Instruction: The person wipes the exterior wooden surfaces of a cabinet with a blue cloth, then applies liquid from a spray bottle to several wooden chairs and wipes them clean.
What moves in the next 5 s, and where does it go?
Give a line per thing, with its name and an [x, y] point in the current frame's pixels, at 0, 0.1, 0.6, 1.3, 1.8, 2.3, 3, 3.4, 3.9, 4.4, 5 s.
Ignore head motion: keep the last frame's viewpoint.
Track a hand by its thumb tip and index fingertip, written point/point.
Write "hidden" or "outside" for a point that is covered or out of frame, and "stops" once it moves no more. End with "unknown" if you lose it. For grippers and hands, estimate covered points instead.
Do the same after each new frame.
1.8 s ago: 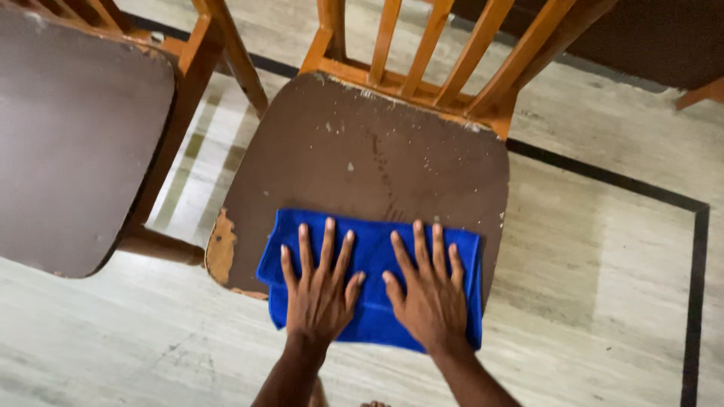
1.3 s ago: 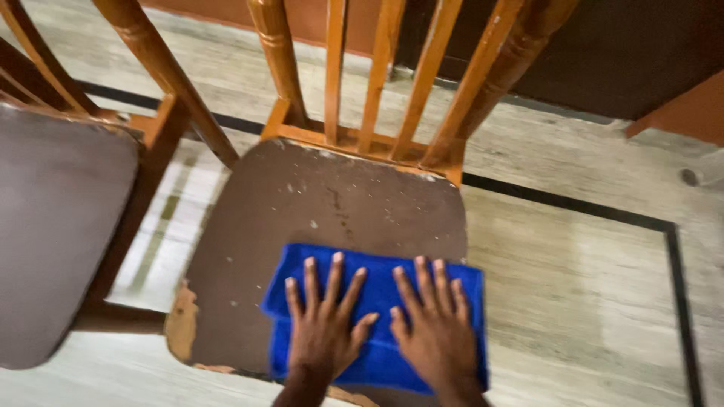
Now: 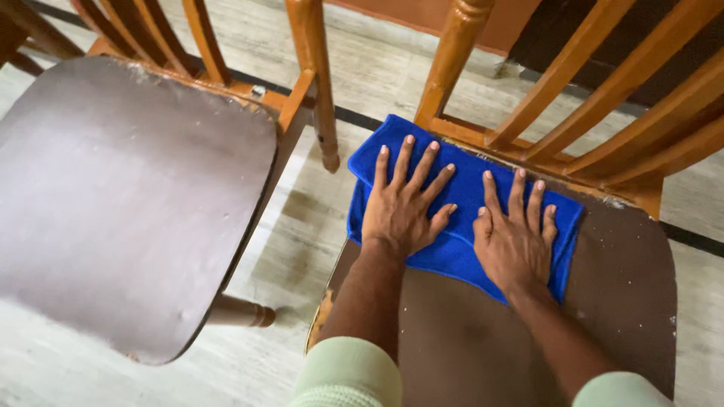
blue cloth: [462, 213] [444, 214] [359, 303] [408, 385] [478, 346] [519, 252] [433, 227] [379, 288] [401, 385] [475, 384] [504, 251]
left hand: [454, 209]/[452, 164] [435, 213]/[433, 166] [351, 295]/[339, 245] [391, 379]/[378, 332] [482, 333]/[476, 284] [516, 243]/[512, 196] [425, 222]/[422, 176] [370, 276]/[363, 226] [386, 373]/[371, 323] [452, 366]/[442, 315] [493, 242]/[492, 198]
right hand: [480, 214]/[489, 173] [462, 216]/[469, 176] [375, 302]/[382, 254] [426, 389]/[428, 335] [522, 344]/[535, 296] [542, 249]/[559, 212] [439, 234]/[449, 194] [385, 290]/[394, 245] [403, 389]/[409, 334] [482, 383]/[489, 327] [512, 253]/[525, 210]

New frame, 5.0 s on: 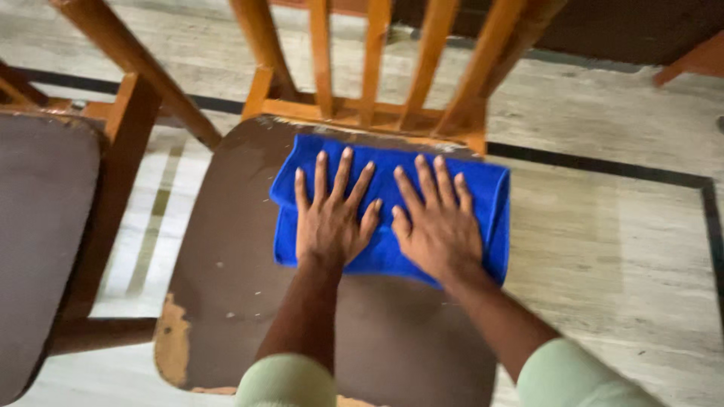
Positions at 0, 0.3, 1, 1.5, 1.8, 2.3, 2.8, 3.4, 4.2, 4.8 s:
blue cloth: [389, 210] [368, 172] [282, 292] [360, 303] [372, 250] [383, 196] [370, 161] [384, 75] outside hidden
left hand: [378, 204]/[370, 163] [357, 172]/[348, 130] [272, 288]/[251, 244] [348, 298]/[327, 253] [362, 243]/[346, 202] [354, 179]/[333, 159] [328, 151]/[319, 132] [319, 58]/[304, 57] outside unknown
right hand: [395, 211]/[399, 168] [376, 176]/[378, 135] [293, 291]/[292, 244] [371, 298]/[368, 252] [387, 243]/[384, 203] [408, 174]/[425, 147] [419, 141]/[422, 120] [451, 131]/[451, 54] outside unknown

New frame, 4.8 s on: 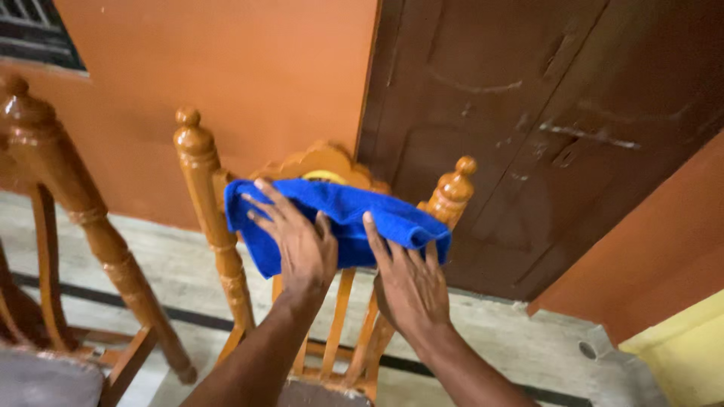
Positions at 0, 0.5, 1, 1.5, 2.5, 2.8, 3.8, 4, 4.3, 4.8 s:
blue cloth: [337, 224] [386, 225] [439, 220] [442, 216] [413, 230] [373, 215] [302, 191] [298, 221] [281, 251] [275, 302]
left hand: [326, 215]/[258, 186] [386, 228]/[325, 186] [443, 232]/[383, 191] [439, 235]/[409, 188] [368, 242]/[349, 194] [325, 227]/[294, 189] [250, 198]/[245, 172] [254, 238]/[247, 232] [252, 267]/[251, 244] [256, 311]/[251, 293]
right hand: [391, 266]/[371, 215] [452, 281]/[423, 223] [477, 271]/[489, 206] [462, 224]/[511, 180] [412, 264]/[437, 216] [378, 252]/[381, 202] [279, 233]/[273, 189] [269, 253]/[257, 215] [272, 287]/[259, 247] [262, 345]/[268, 298]

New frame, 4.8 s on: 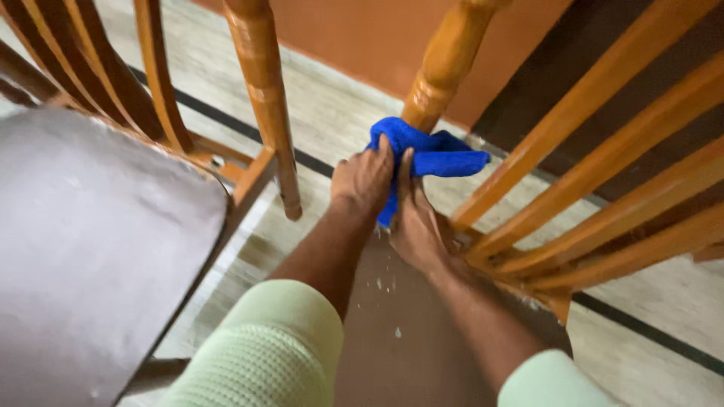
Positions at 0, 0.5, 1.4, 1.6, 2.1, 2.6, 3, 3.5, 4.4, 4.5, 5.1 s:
blue cloth: [419, 158] [408, 174] outside hidden hidden outside outside [594, 279] outside outside outside
left hand: [383, 165]/[378, 137] [379, 208]/[377, 171] outside unknown
right hand: [390, 215]/[417, 148] [395, 226]/[411, 162] outside unknown

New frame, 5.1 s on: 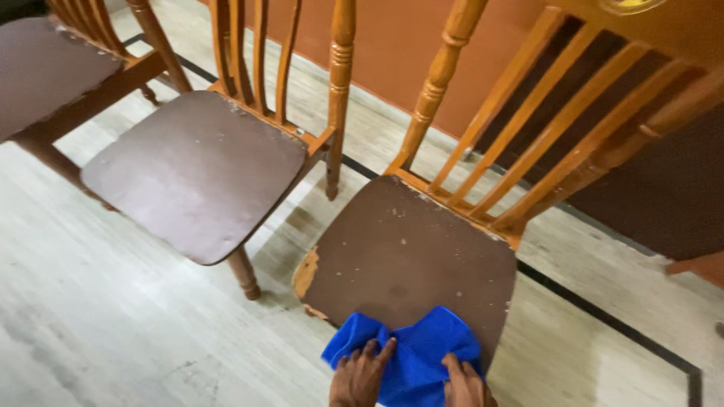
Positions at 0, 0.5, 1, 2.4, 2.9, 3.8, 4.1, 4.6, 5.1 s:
blue cloth: [407, 355] [469, 330] [572, 258] outside outside [699, 33] [661, 33] [614, 29] [535, 131]
left hand: [374, 367]/[390, 338] [404, 344]/[407, 319] [462, 275]/[458, 259] outside outside [642, 42]/[642, 2] [586, 7]/outside outside [501, 109]/[531, 73]
right hand: [450, 379]/[443, 355] [511, 345]/[505, 318] [628, 255]/[627, 232] outside outside outside outside outside [572, 73]/[616, 26]

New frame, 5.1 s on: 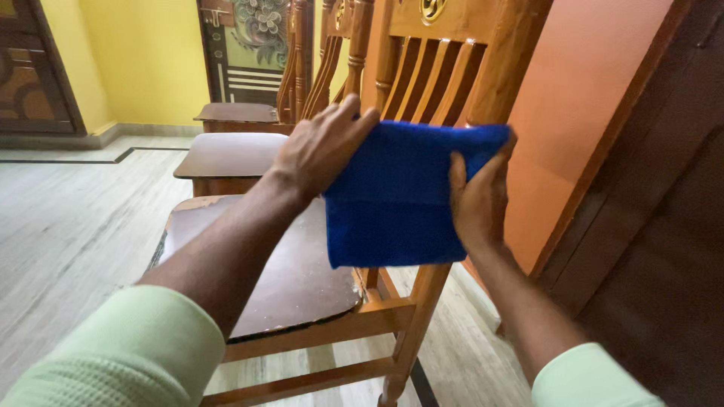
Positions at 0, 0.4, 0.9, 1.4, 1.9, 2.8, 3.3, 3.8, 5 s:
blue cloth: [403, 192] [385, 263] [377, 312] [376, 335] [371, 350] [374, 376] [369, 389] [365, 395] [329, 379]
left hand: [354, 140]/[373, 113] [340, 215]/[362, 192] [328, 294]/[346, 271] [338, 321]/[345, 306] [320, 346]/[327, 338] [346, 385]/[353, 375] [352, 398]/[350, 395] [342, 391]/[344, 387] [274, 370]/[278, 365]
right hand: [456, 156]/[515, 130] [433, 229]/[477, 206] [415, 281]/[457, 258] [408, 322]/[438, 293] [401, 326]/[439, 296] [391, 375]/[416, 344] [389, 373]/[408, 346] [385, 386]/[410, 356] [346, 357]/[396, 335]

